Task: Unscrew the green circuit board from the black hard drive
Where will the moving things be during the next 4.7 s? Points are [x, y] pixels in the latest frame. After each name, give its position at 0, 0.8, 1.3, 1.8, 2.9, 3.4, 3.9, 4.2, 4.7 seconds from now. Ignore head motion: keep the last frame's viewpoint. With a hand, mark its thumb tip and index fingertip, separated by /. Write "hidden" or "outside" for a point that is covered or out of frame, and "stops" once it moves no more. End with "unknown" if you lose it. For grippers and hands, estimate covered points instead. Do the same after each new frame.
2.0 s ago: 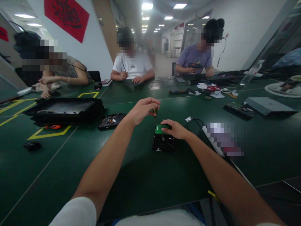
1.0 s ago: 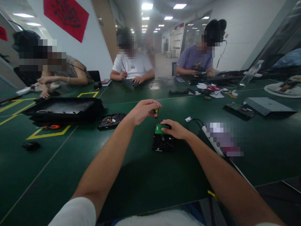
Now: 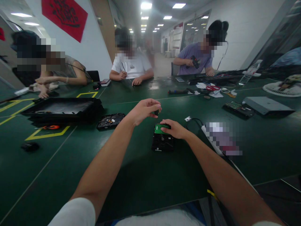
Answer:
left hand: [162, 106]/[160, 106] [162, 105]/[159, 106] [160, 105]/[159, 106] [159, 104]/[159, 106] [157, 102]/[158, 105] [159, 103]/[160, 105] stops

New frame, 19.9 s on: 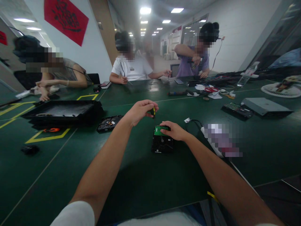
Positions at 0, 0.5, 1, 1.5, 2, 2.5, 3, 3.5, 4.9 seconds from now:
left hand: [156, 105]/[157, 107] [158, 106]/[152, 108] [156, 105]/[159, 106] [161, 109]/[158, 110] [158, 106]/[159, 107] stops

